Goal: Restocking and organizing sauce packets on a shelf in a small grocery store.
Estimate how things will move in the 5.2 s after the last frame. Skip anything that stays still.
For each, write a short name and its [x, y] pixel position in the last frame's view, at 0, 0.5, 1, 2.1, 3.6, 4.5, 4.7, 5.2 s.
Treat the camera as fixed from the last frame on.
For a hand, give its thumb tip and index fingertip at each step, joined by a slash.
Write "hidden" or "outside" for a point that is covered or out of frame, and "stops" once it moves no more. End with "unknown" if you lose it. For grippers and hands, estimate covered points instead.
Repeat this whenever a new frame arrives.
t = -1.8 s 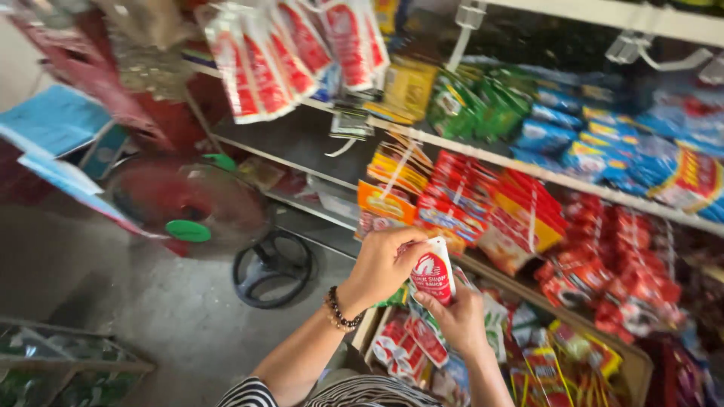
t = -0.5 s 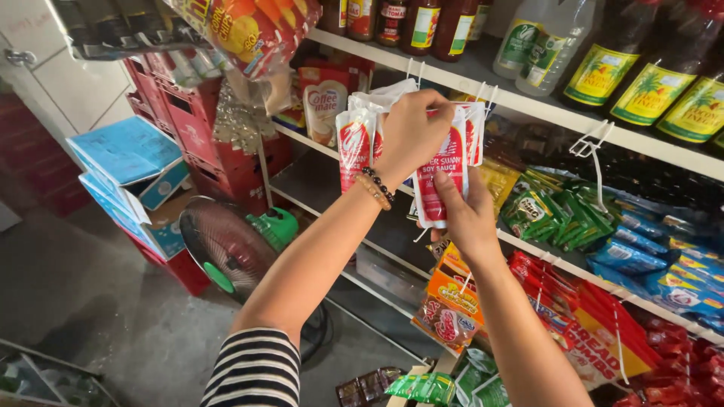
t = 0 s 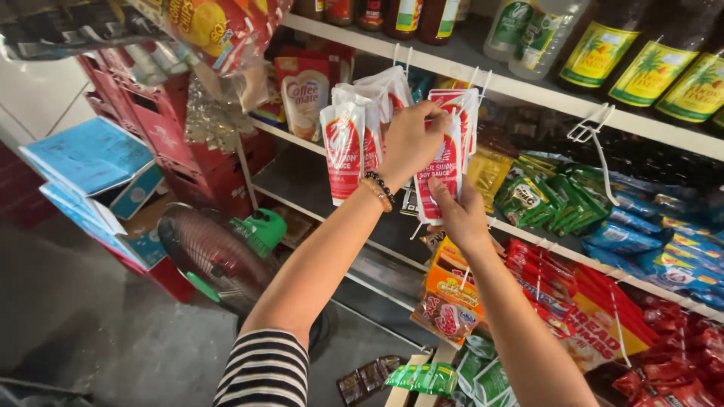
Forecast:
red and white soy sauce pouch: [440, 172] [449, 140] [457, 142] hidden hidden hidden hidden [438, 136]
red and white soy sauce pouch: hidden hidden hidden hidden outside outside outside [434, 371]
left hand: [449, 118]/[442, 120] [461, 105]/[460, 107] [462, 112]/[461, 111] [445, 360]/[451, 356] outside outside/[506, 405] [504, 405]/[506, 401] [435, 332]/[431, 327]
right hand: [435, 181]/[433, 181] [453, 163]/[456, 171] [457, 170]/[467, 178] [482, 370]/[480, 371] outside outside outside [422, 402]/[429, 384]

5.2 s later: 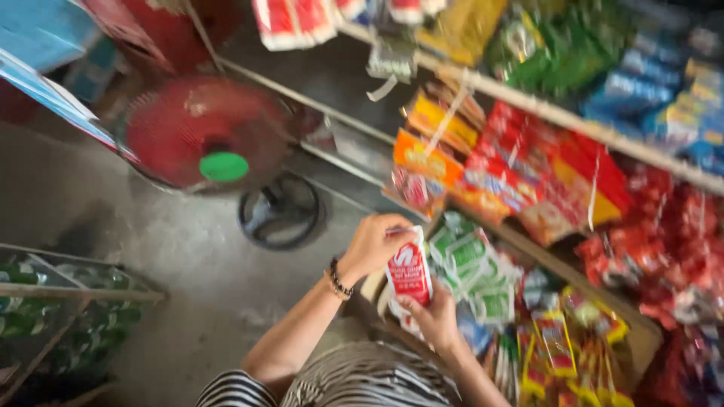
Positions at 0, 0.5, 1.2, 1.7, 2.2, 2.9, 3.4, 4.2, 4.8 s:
red and white soy sauce pouch: [408, 269] [358, 178] outside outside outside outside outside stops
left hand: [413, 234]/[410, 229] [386, 115]/[385, 115] outside outside outside outside [416, 113]/[416, 93] [442, 314]/[442, 305] [404, 275]/[411, 261]
right hand: [399, 295]/[409, 280] [382, 197]/[394, 184] [392, 40]/[401, 42] [393, 10]/[399, 21] [415, 25]/[414, 37] [426, 5]/[427, 27] [432, 111]/[423, 110] [439, 300]/[435, 295] [437, 308]/[431, 304]

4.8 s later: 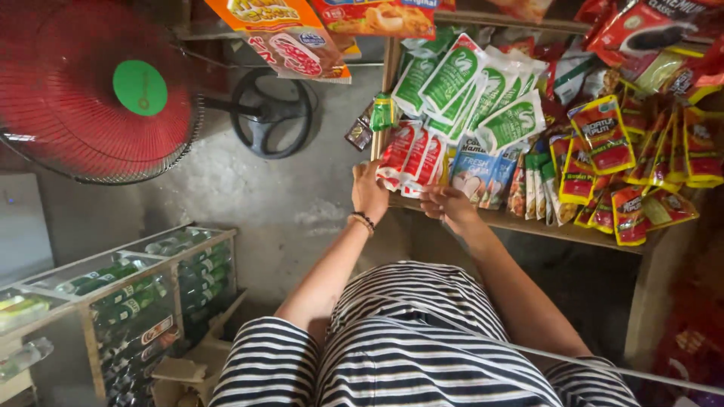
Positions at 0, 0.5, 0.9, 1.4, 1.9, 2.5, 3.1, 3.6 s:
red and white soy sauce pouch: [414, 158] [418, 168] [439, 201] [396, 213] [351, 182] outside outside outside
left hand: [379, 179]/[379, 160] [428, 199]/[430, 185] [434, 208]/[421, 201] [381, 182]/[387, 175] [328, 151]/[333, 143] outside unknown
right hand: [432, 192]/[425, 189] [440, 186]/[430, 191] [439, 204]/[432, 207] [403, 239]/[403, 228] [365, 206]/[368, 196] [185, 81]/[191, 50] outside outside

